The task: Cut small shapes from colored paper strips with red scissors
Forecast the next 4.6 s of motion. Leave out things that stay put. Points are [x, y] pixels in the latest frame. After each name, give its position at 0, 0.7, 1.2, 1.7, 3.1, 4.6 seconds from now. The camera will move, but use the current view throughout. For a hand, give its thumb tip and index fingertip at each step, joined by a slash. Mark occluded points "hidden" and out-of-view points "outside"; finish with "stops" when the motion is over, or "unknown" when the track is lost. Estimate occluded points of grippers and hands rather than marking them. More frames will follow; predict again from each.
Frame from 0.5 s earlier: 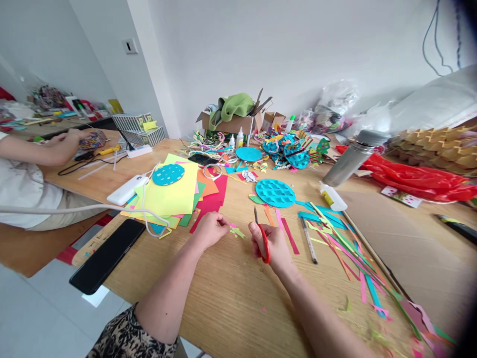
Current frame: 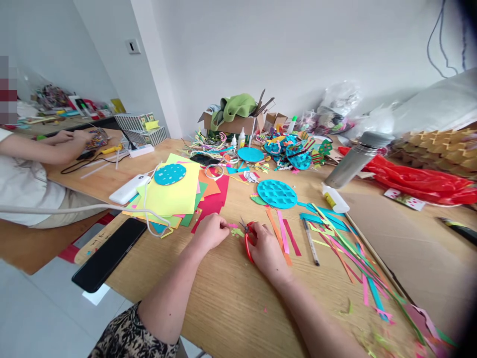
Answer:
red-handled scissors: [247, 239] [253, 239] [263, 232] [272, 241] [294, 248] [287, 263]
small yellow-green paper strip: [238, 233] [236, 229] [241, 230] [250, 234] [266, 224] [270, 227]
left hand: [227, 229]/[228, 231] [243, 232]/[245, 231] [245, 224]/[241, 222] [252, 232]/[247, 232] [270, 228]/[265, 230] [274, 233]/[268, 235]
right hand: [248, 236]/[247, 235] [250, 236]/[249, 234] [246, 230]/[253, 229] [252, 239]/[258, 237] [281, 235]/[276, 249] [268, 245]/[269, 266]

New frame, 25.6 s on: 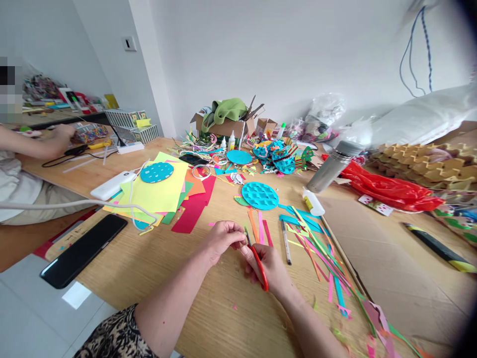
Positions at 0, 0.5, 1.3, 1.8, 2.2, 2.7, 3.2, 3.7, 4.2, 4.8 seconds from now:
small yellow-green paper strip: [249, 237] [249, 235] [249, 235] [248, 233] [248, 233] [247, 232] [244, 230] [243, 229] [246, 238] [246, 238]
left hand: [248, 237]/[245, 237] [249, 237]/[245, 236] [247, 234]/[244, 235] [248, 236]/[245, 235] [248, 236]/[245, 236] [248, 235]/[245, 236] [247, 235]/[244, 237] [245, 235]/[243, 235] [227, 223]/[225, 225] [214, 233]/[207, 237]

